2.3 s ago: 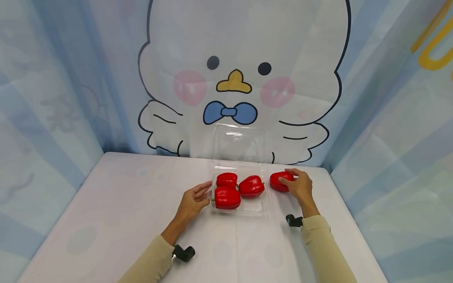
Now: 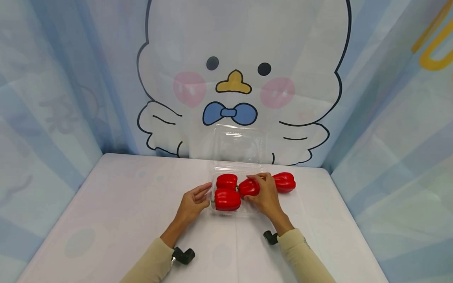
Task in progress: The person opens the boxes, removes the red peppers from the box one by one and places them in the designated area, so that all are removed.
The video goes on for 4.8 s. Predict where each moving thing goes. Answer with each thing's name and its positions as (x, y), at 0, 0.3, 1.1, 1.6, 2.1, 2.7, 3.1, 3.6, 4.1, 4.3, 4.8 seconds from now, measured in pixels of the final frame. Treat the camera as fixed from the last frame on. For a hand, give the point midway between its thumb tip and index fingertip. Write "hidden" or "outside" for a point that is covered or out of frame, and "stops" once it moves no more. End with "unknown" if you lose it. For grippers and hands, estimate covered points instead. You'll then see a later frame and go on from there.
red bell pepper: (250, 187) (251, 186) (262, 182) (276, 186) (287, 196) (289, 202) stops
right hand: (247, 186) (248, 185) (259, 181) (275, 183) (287, 192) (288, 198) (288, 200) (289, 199) (282, 194) (272, 193) (246, 194)

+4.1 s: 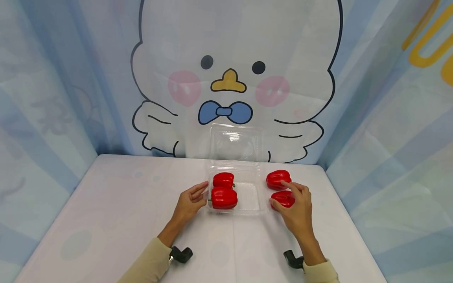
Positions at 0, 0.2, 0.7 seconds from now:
right hand: (278, 191) (268, 191) (242, 192)

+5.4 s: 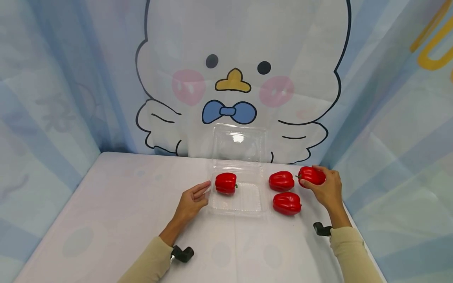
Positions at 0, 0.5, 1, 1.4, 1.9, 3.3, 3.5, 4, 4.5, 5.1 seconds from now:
right hand: (309, 174) (308, 175) (309, 178) (310, 178) (309, 172) (256, 174) (247, 178) (233, 180) (226, 180) (228, 181)

